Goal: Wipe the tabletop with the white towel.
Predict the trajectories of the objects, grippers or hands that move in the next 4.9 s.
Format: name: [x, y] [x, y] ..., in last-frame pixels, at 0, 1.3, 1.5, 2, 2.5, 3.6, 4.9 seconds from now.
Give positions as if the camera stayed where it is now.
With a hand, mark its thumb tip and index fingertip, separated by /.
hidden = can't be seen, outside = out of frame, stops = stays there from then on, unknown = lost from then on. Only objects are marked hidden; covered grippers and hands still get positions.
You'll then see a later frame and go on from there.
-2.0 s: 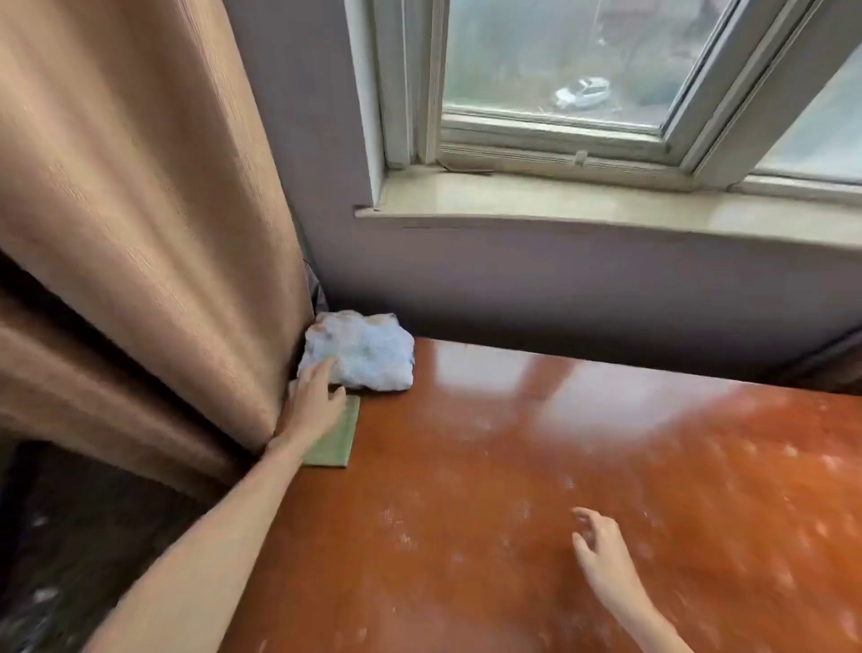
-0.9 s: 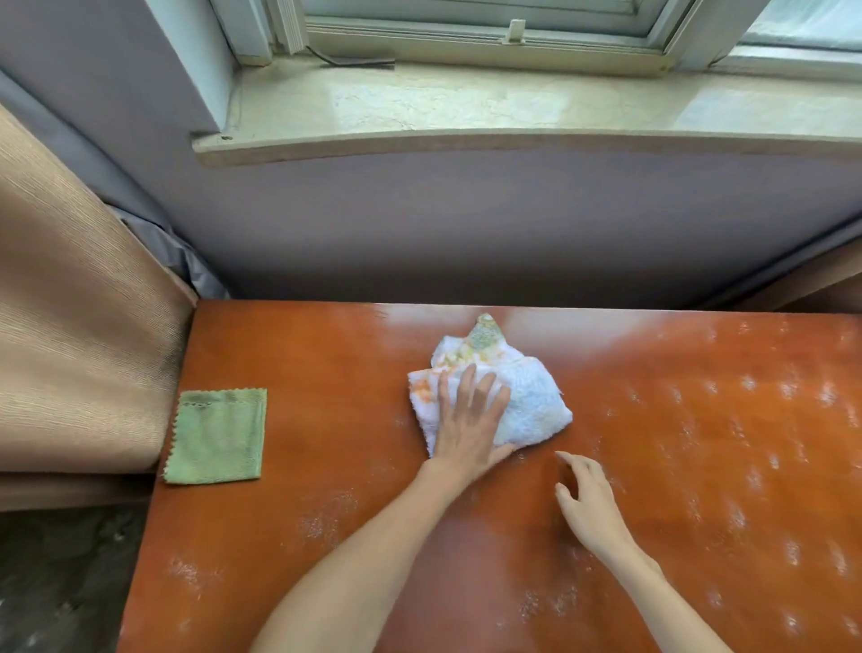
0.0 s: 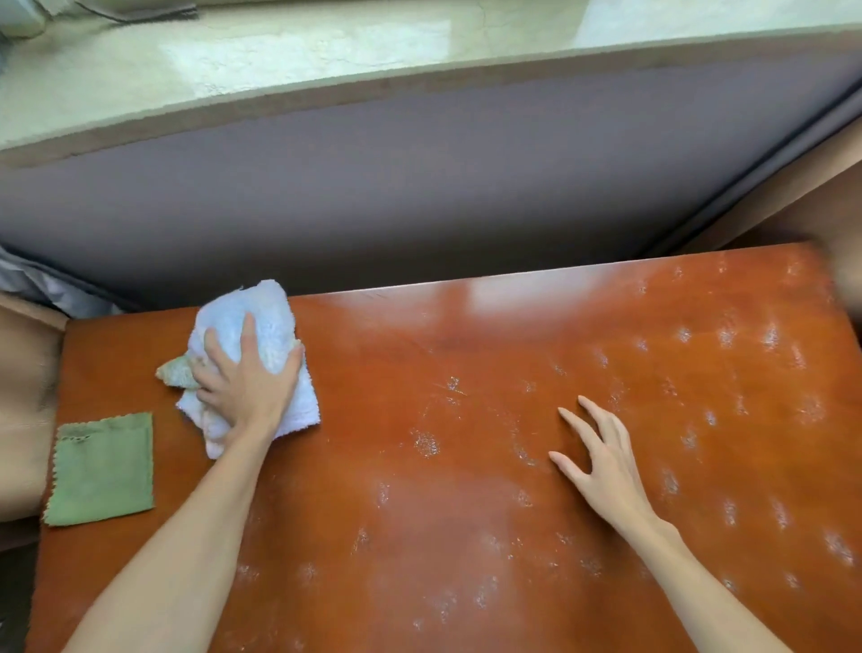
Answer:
white towel: [248, 366] [308, 361] [401, 355] [561, 364] [349, 378] [628, 313] [802, 361]
left hand: [300, 346]/[248, 320] [339, 336]/[291, 321] [437, 337]/[396, 310] [594, 391]/[595, 339] [383, 357]/[337, 338] [666, 325]/[637, 277] [808, 422]/[831, 377]
right hand: [553, 455]/[561, 412] [675, 406]/[681, 379] [672, 410]/[689, 377] [669, 406]/[687, 372] [669, 406]/[689, 370] [806, 387]/[808, 357] outside/[849, 396]

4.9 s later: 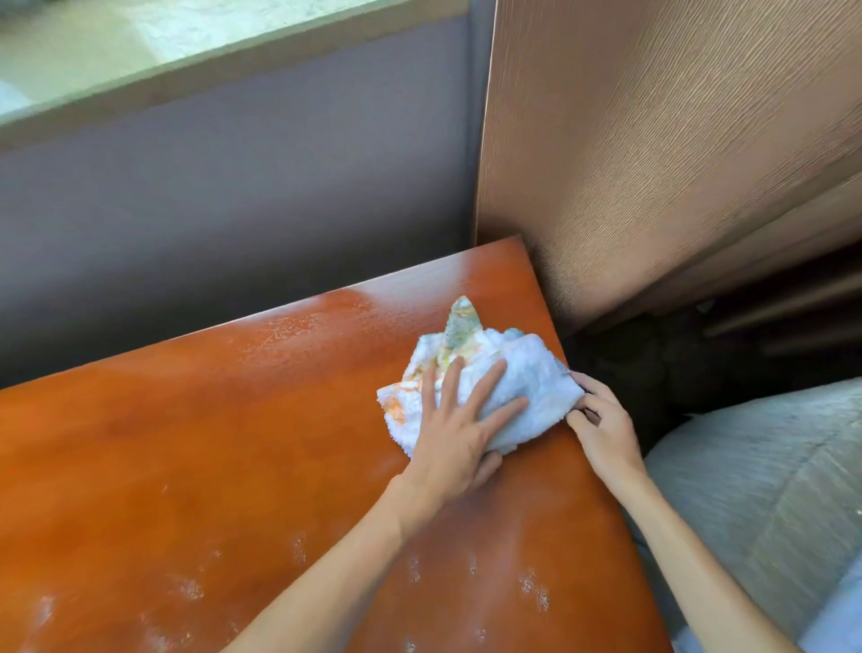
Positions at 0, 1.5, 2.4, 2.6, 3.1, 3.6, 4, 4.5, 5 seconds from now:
white towel: [478, 384] [324, 481] [325, 515] [195, 572] [125, 591] [256, 539] outside [20, 602] [38, 599]
left hand: [495, 450]/[515, 396] [372, 490]/[330, 440] [376, 522]/[331, 472] [247, 558]/[191, 522] [187, 558]/[113, 538] [304, 560]/[258, 493] [34, 609]/outside [84, 587]/[23, 547] [92, 605]/[32, 552]
right hand: [571, 413]/[556, 407] [523, 465]/[533, 422] [426, 504]/[418, 457] [376, 511]/[369, 466] [351, 527]/[345, 480] [339, 538]/[352, 484] [312, 524]/[355, 477] [183, 546]/[180, 501] [185, 537]/[181, 494]

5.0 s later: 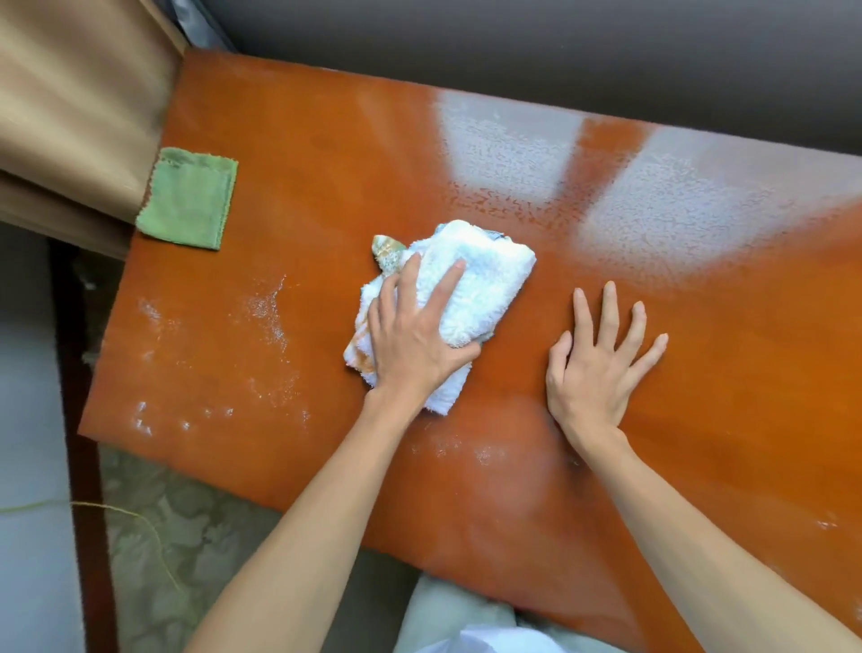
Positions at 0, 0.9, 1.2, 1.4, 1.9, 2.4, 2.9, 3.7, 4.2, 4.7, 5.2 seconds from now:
white towel: [439, 310] [419, 310] [388, 310] [289, 321] [267, 347] [284, 326] [200, 204] [322, 355] [310, 351] [117, 346] [281, 370]
green rag: [189, 198] [189, 198] [189, 198] [189, 198] [181, 201] [432, 266] [446, 253] [191, 153] [189, 179] stops
left hand: [476, 343]/[455, 265] [470, 337]/[444, 259] [426, 344]/[409, 261] [332, 349]/[297, 275] [321, 361]/[290, 308] [324, 351]/[307, 282] [241, 216]/[209, 157] [363, 418]/[361, 353] [344, 404]/[342, 321] [164, 346]/[112, 298] [332, 398]/[306, 329]
right hand: [571, 335]/[586, 293] [567, 338]/[585, 295] [555, 320]/[583, 283] [409, 241]/[423, 208] [194, 210]/[225, 176] [440, 252]/[469, 230] [452, 234]/[474, 224] [201, 145]/[213, 126] [250, 156]/[269, 118] [398, 346]/[443, 314] [426, 363]/[437, 314]

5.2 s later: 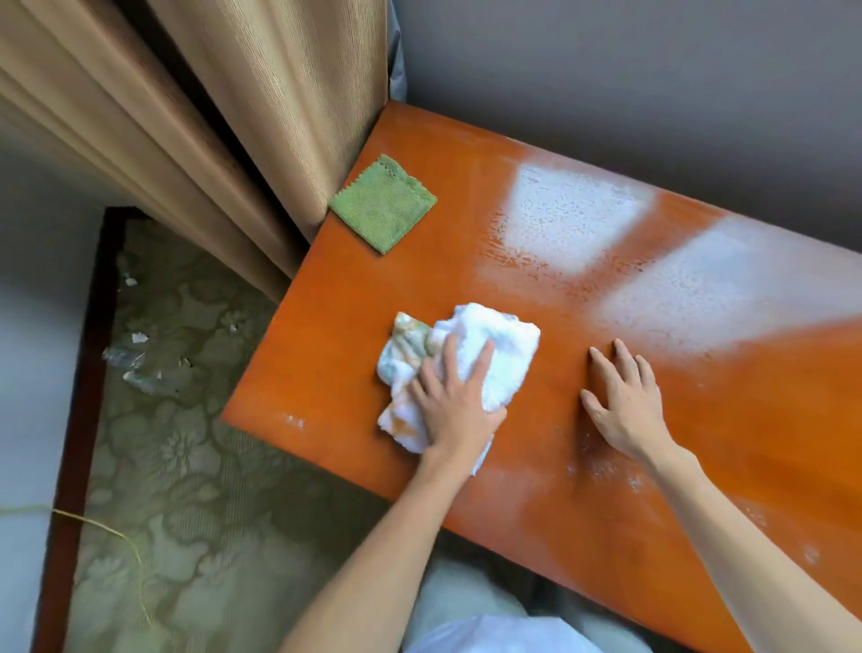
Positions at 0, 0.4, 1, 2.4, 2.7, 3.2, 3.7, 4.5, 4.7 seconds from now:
white towel: [458, 380] [381, 393] [385, 414] [607, 460] [686, 476] [529, 311] [764, 489] [680, 433] [746, 479]
left hand: [503, 412]/[491, 346] [425, 416]/[391, 353] [437, 413]/[396, 372] [655, 478]/[621, 418] [733, 512]/[717, 436] [575, 314]/[540, 270] [795, 542]/[804, 464] [714, 455]/[683, 382] [775, 493]/[750, 431]
right hand: [585, 392]/[596, 350] [585, 397]/[596, 358] [576, 390]/[593, 354] [760, 499]/[770, 463] [795, 545]/[798, 502] [850, 543]/[859, 510] [848, 554]/outside outside outside

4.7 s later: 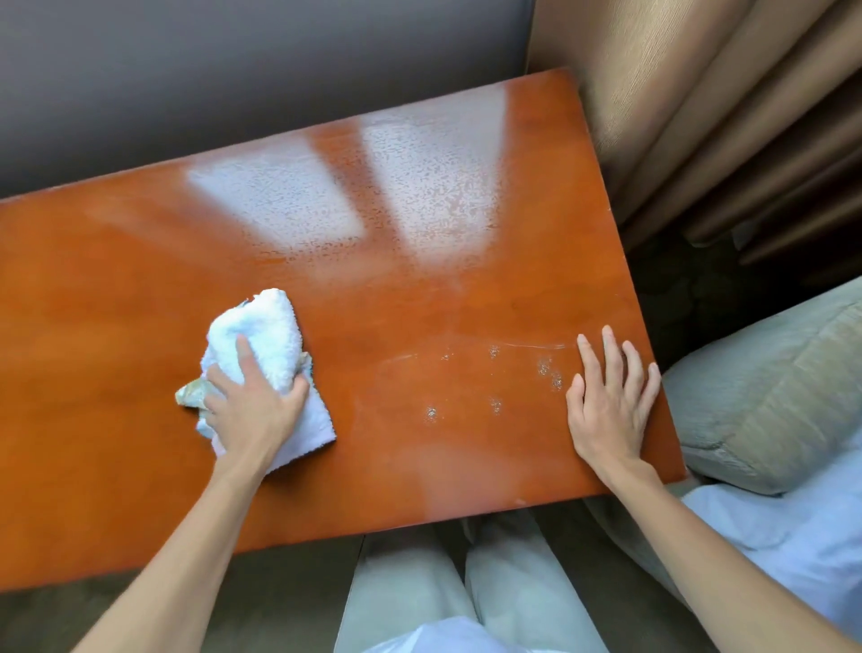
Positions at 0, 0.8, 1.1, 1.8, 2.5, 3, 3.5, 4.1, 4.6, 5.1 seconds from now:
white towel: [259, 381] [549, 332] [425, 356] [477, 283] [514, 462] [497, 383] [381, 469] outside outside [30, 478]
left hand: [304, 373]/[240, 340] [575, 388]/[586, 306] [452, 398]/[430, 325] [536, 292]/[489, 239] [511, 540]/[539, 458] [553, 385]/[494, 333] [433, 502]/[380, 437] [35, 536]/outside outside [57, 507]/[33, 451]
right hand: [580, 381]/[588, 340] [602, 396]/[611, 363] [630, 391]/[651, 358] [645, 384]/[656, 354] [651, 379]/[650, 363] [650, 382]/[664, 358] [476, 445]/[471, 407] [158, 492]/[161, 453] [88, 459]/[85, 421] [70, 452]/[56, 433]

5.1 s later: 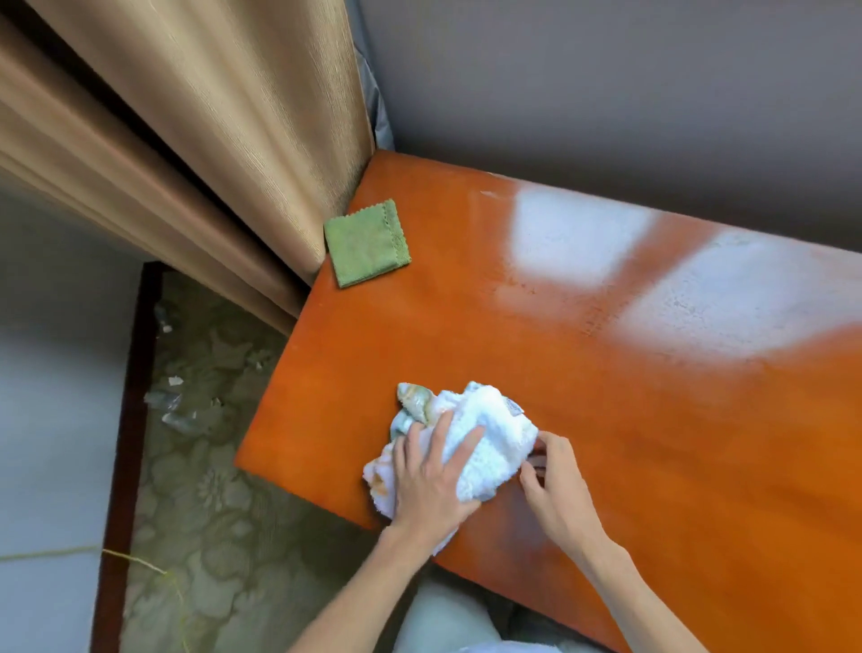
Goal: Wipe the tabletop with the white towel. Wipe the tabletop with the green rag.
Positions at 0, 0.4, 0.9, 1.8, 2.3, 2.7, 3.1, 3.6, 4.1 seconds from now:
white towel: [454, 452] [498, 339] [496, 280] [397, 181] [397, 189] stops
green rag: [366, 244] [366, 244] [372, 240] [337, 292] [379, 343] [404, 501] [381, 598] [335, 460] [262, 435]
left hand: [486, 503]/[477, 434] [491, 383]/[529, 334] [377, 254]/[362, 219] [344, 299]/[339, 278] [366, 331]/[375, 331] [362, 454]/[413, 457] [370, 579]/[390, 565] [377, 508]/[374, 449] [279, 431]/[275, 399]
right hand: [525, 462]/[520, 436] [536, 412]/[559, 354] [464, 312]/[492, 256] [370, 211]/[390, 155] [384, 355]/[408, 334] [406, 476]/[421, 387] [420, 537]/[428, 474] [503, 541]/[546, 501] [500, 541]/[548, 499]

